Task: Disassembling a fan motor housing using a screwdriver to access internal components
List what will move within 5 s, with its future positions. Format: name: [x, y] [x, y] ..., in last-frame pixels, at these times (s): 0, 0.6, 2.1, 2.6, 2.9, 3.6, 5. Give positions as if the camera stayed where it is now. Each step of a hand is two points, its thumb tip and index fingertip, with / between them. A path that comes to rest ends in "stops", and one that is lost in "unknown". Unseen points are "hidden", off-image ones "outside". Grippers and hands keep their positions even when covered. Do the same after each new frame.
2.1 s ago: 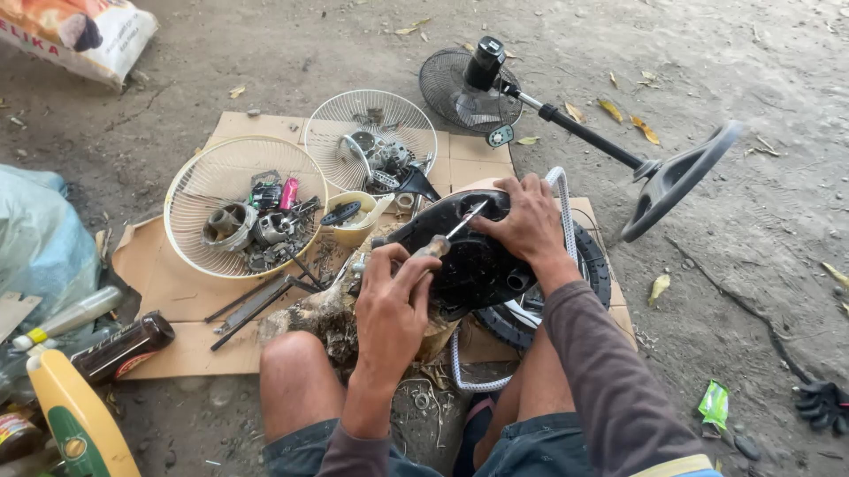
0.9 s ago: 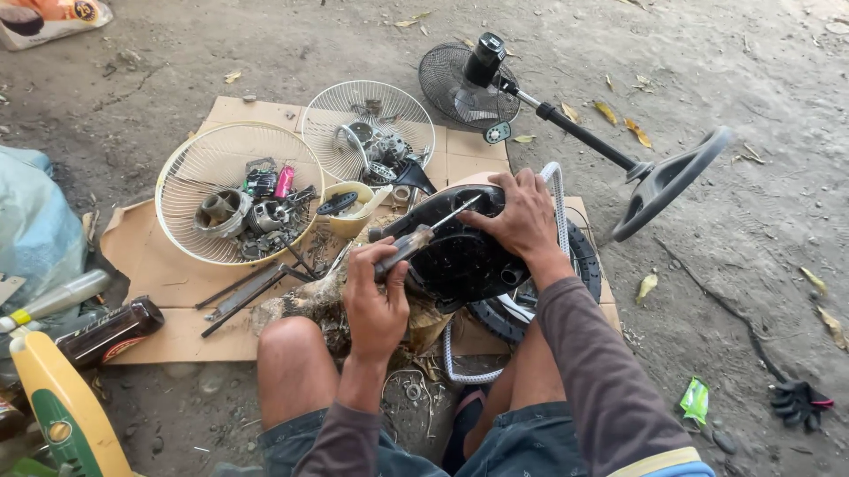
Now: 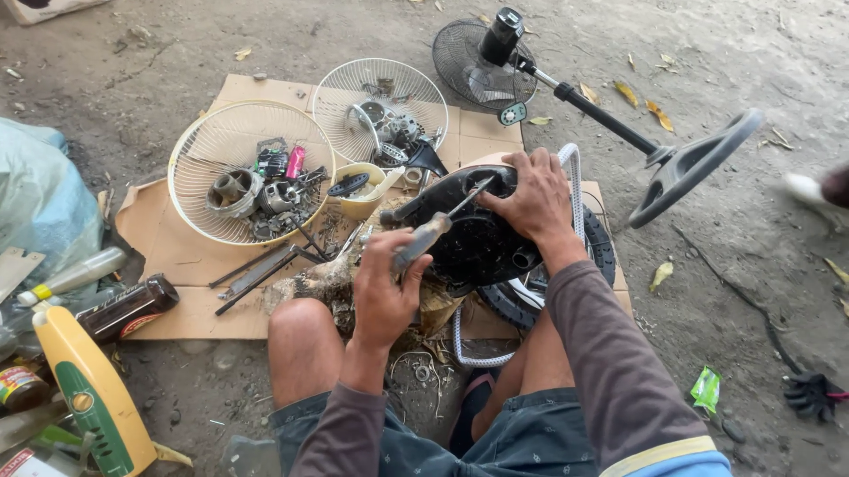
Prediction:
left hand: [429, 255]/[416, 236] [426, 256]/[411, 238] [424, 244]/[422, 240] [425, 252]/[423, 236] [426, 250]/[423, 238] [436, 253]/[415, 236] [420, 257]/[395, 240]

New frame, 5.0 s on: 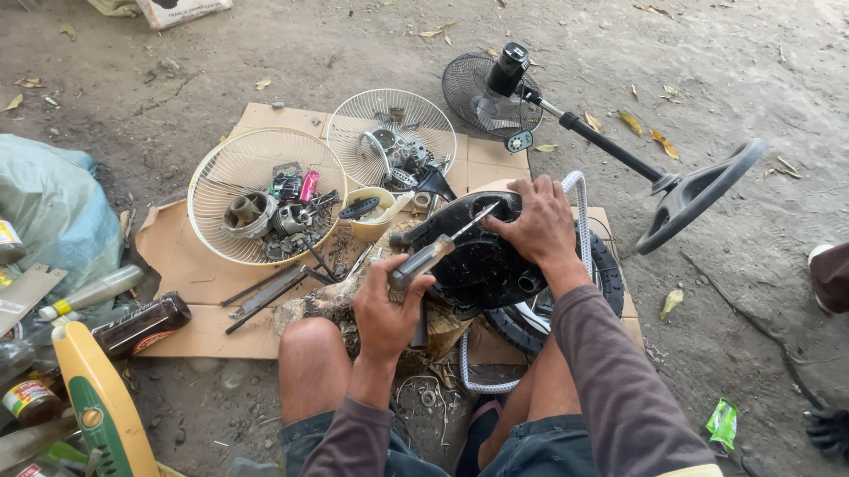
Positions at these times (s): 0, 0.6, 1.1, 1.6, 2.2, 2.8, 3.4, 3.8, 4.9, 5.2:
left hand: [430, 275]/[407, 259] [421, 269]/[432, 255] [419, 271]/[417, 251] [423, 265]/[404, 258] [419, 273]/[427, 259] [433, 275]/[409, 253] [437, 276]/[410, 254] [424, 271]/[424, 251] [420, 277]/[412, 253] [427, 281]/[404, 256]

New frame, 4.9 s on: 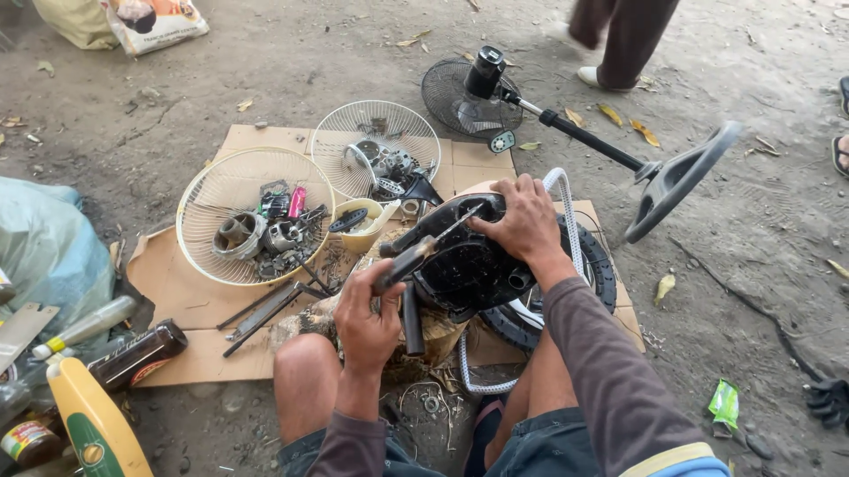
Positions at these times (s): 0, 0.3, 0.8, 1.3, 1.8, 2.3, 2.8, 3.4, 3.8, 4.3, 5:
left hand: [401, 284]/[391, 261] [409, 287]/[385, 264] [401, 287]/[410, 269] [409, 285]/[404, 265] [408, 285]/[400, 266] [405, 284]/[385, 265] [403, 278]/[398, 262] [403, 286]/[405, 273] [418, 293]/[387, 272] [412, 285]/[385, 268] [403, 282]/[374, 254]

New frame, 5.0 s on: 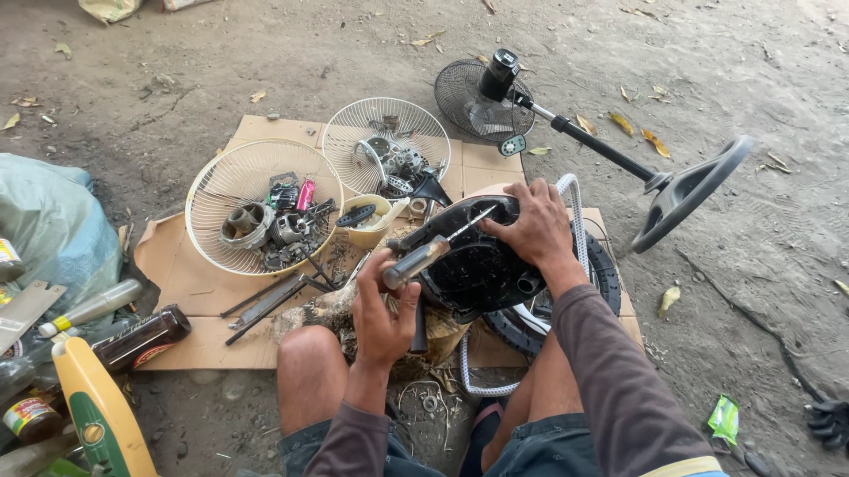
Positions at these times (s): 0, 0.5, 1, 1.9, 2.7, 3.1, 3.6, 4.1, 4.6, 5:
screwdriver with clear grey handle: [439, 245] [444, 252] [459, 249] [462, 243] [451, 245] stops
left hand: [417, 279]/[390, 250] [423, 285]/[419, 267] [441, 282]/[442, 258] [433, 281]/[427, 255] [426, 275]/[409, 254] [432, 278]/[409, 257] [420, 273]/[402, 249] [418, 272]/[396, 254] [421, 274]/[402, 258] [428, 281]/[406, 263]

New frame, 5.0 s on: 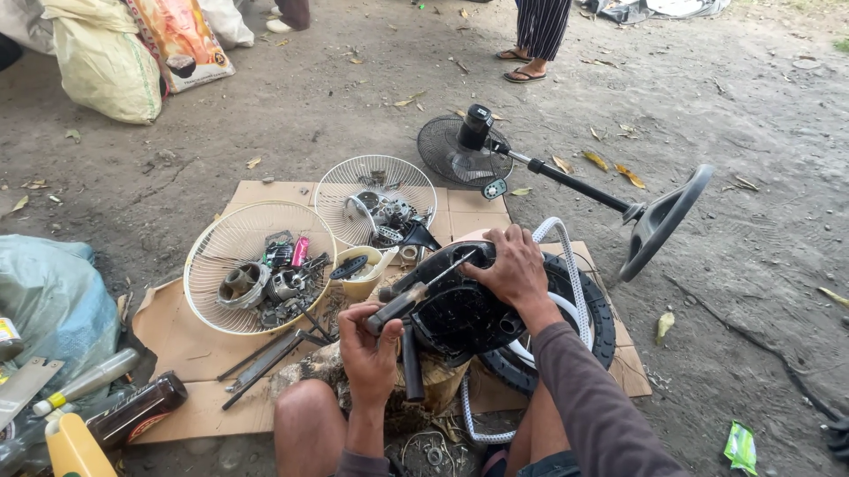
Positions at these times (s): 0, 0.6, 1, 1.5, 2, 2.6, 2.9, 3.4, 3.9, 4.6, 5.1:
left hand: [399, 328]/[379, 312] [398, 322]/[388, 305] [392, 321]/[379, 309] [394, 317]/[395, 302] [395, 318]/[394, 302] [395, 321]/[390, 304] [396, 317]/[390, 303] [402, 320]/[385, 307] [399, 316]/[380, 294] [400, 317]/[384, 302] [410, 317]/[400, 304]

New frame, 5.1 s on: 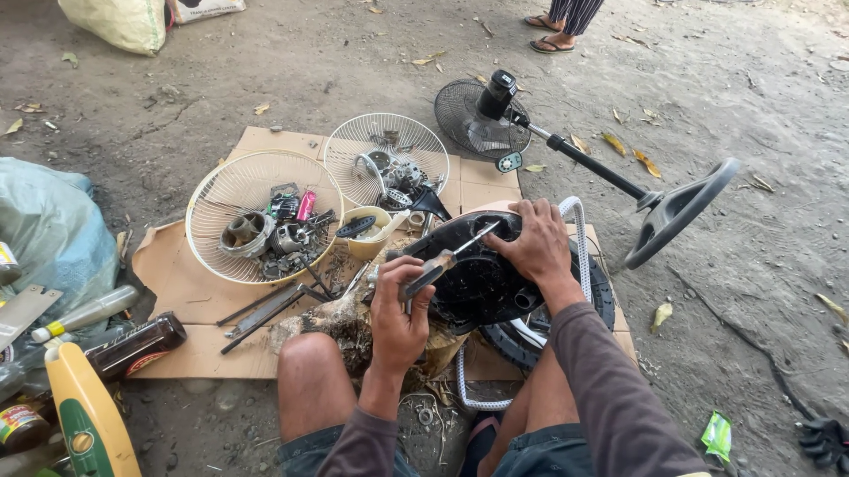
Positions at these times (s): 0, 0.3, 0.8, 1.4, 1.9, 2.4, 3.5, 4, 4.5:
left hand: [432, 283]/[422, 269] [430, 280]/[419, 265] [436, 280]/[409, 262] [442, 281]/[431, 264] [447, 276]/[421, 292] [445, 275]/[420, 290] [420, 272]/[404, 283] [425, 275]/[410, 283] [427, 276]/[413, 282]
right hand: [484, 238]/[513, 211] [481, 237]/[513, 211] [482, 239]/[514, 212] [485, 241]/[513, 210] [485, 240]/[513, 210] [483, 239]/[513, 210] [480, 232]/[514, 199] [523, 216]/[510, 204] [519, 214]/[512, 217]

